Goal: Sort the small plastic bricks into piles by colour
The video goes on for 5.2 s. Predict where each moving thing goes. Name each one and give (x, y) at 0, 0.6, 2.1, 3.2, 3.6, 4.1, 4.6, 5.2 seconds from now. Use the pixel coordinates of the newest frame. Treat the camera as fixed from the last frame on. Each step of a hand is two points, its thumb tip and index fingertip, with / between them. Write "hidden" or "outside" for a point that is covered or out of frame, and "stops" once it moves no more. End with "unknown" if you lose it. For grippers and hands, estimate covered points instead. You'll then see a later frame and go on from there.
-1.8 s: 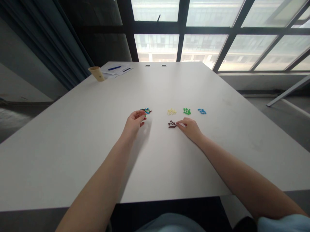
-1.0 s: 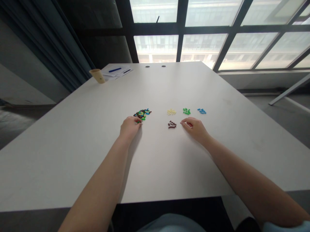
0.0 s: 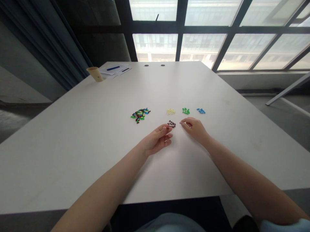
small brown brick: (170, 128) (176, 144) (177, 126) hidden hidden hidden hidden hidden
small brown brick: hidden hidden hidden hidden (161, 123) (171, 132) stops
left hand: (168, 128)/(168, 128) (174, 143)/(177, 138) (151, 116)/(150, 117) (138, 121)/(140, 121) (161, 125)/(159, 124) (168, 134)/(171, 131) (168, 133)/(170, 130) (169, 133)/(170, 128)
right hand: (182, 123)/(180, 125) (182, 123)/(180, 125) (177, 126)/(178, 128) (186, 121)/(193, 126) (185, 122)/(191, 127) (183, 124)/(189, 128) (183, 124)/(189, 128) (176, 133)/(173, 131)

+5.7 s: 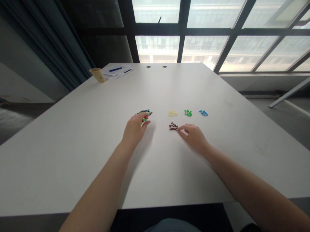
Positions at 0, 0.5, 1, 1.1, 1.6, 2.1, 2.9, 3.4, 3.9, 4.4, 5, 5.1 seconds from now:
small green brick: hidden hidden hidden (144, 120) (170, 133) (173, 138) (174, 136) (194, 113) (191, 112) hidden hidden hidden
left hand: (150, 122)/(150, 118) (140, 122)/(142, 121) (142, 124)/(144, 124) (144, 122)/(146, 122) (173, 137)/(169, 133) (174, 141)/(174, 139) (177, 135)/(174, 138) (169, 127)/(169, 128) (160, 122)/(162, 122) (143, 121)/(146, 119) (147, 117)/(147, 116) (148, 116)/(146, 116)
right hand: (179, 132)/(177, 132) (179, 130)/(177, 131) (187, 124)/(184, 126) (188, 123)/(185, 125) (188, 124)/(186, 125) (188, 124)/(185, 126) (178, 139)/(171, 135) (195, 114)/(193, 113) (195, 113)/(193, 112) (197, 122)/(195, 123) stops

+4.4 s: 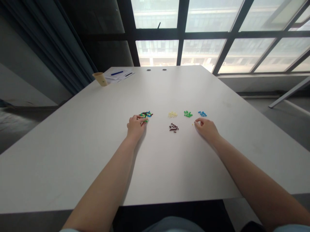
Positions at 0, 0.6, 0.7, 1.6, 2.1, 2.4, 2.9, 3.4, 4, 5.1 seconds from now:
long green brick: hidden hidden (148, 119) (168, 128) (168, 128) (169, 129) (172, 133) (175, 124) (183, 112) (184, 113)
left hand: (145, 122)/(147, 120) (148, 118)/(148, 117) (149, 118)/(147, 117) (164, 128)/(165, 123) (165, 130)/(167, 122) (167, 131)/(168, 123) (170, 132)/(172, 127) (167, 128)/(172, 127) (165, 126)/(165, 124) (145, 120)/(146, 120)
right hand: (196, 122)/(194, 124) (194, 121)/(193, 123) (194, 121)/(194, 123) (193, 122)/(192, 124) (193, 123)/(192, 124) (191, 122)/(189, 122) (176, 136)/(170, 133) (176, 126)/(175, 122) (183, 113)/(184, 111) (191, 129)/(201, 132)

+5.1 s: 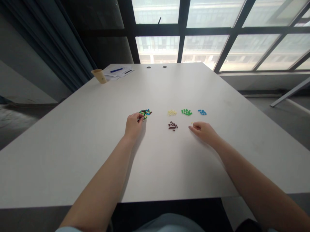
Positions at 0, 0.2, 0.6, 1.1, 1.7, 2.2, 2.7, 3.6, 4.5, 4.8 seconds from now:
small brown brick: hidden (154, 117) (176, 131) (178, 134) (178, 135) (179, 128) (177, 129) hidden hidden hidden
left hand: (144, 118)/(145, 118) (153, 118)/(153, 117) (175, 132)/(176, 128) (177, 134)/(177, 134) (178, 135)/(178, 136) (152, 117)/(151, 117) (141, 114)/(145, 111) (147, 114)/(148, 114) (169, 136)/(173, 133) (169, 134)/(173, 131)
right hand: (190, 127)/(200, 131) (191, 127)/(200, 131) (190, 128)/(198, 133) (190, 129)/(198, 133) (182, 137)/(178, 135) (181, 128)/(180, 129) (182, 126)/(181, 128) (185, 124)/(183, 126) (185, 124)/(183, 126) (183, 127)/(179, 126)

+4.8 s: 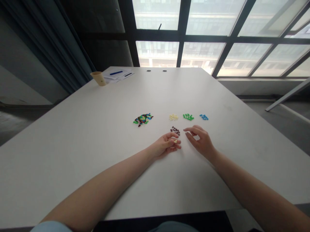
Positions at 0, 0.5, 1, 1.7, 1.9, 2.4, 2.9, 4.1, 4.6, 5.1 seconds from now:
small pale yellow brick: (175, 141) (175, 136) (177, 120) hidden hidden hidden hidden hidden hidden hidden
small blue brick: hidden hidden hidden hidden hidden hidden hidden (176, 142) (177, 141) (194, 118)
left hand: (175, 141)/(177, 138) (176, 135)/(176, 133) (147, 114)/(147, 115) (149, 121)/(150, 120) (149, 122)/(150, 123) (149, 120)/(150, 122) (167, 128)/(165, 125) (178, 142)/(179, 142) (178, 141)/(179, 141) (156, 122)/(156, 121)
right hand: (187, 134)/(184, 132) (178, 136)/(175, 136) (178, 121)/(177, 121) (179, 138)/(186, 145) (183, 135)/(190, 141) (184, 134)/(193, 140) (183, 135)/(191, 141) (183, 134)/(192, 140) (180, 144)/(176, 141) (196, 119)/(193, 119)

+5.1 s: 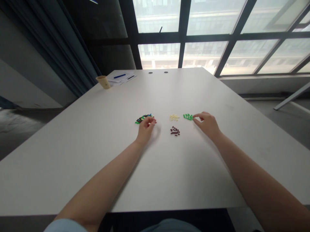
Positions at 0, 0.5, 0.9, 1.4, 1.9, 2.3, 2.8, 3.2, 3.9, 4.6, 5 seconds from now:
small pale yellow brick: hidden hidden hidden hidden hidden hidden (175, 138) (175, 138) (172, 136) (166, 116) hidden
left hand: (155, 122)/(155, 121) (141, 116)/(143, 115) (144, 120)/(146, 118) (147, 121)/(147, 123) (152, 119)/(154, 118) (164, 128)/(165, 125) (175, 137)/(176, 136) (175, 136)/(175, 136) (171, 132)/(171, 133) (141, 115)/(142, 117) (147, 121)/(149, 119)
right hand: (194, 119)/(192, 118) (197, 116)/(196, 118) (193, 124)/(202, 130) (187, 130)/(196, 135) (187, 130)/(195, 135) (186, 131)/(194, 135) (186, 130)/(194, 135) (181, 137)/(178, 134) (174, 135)/(171, 136) (167, 116)/(166, 118) (173, 114)/(170, 115)

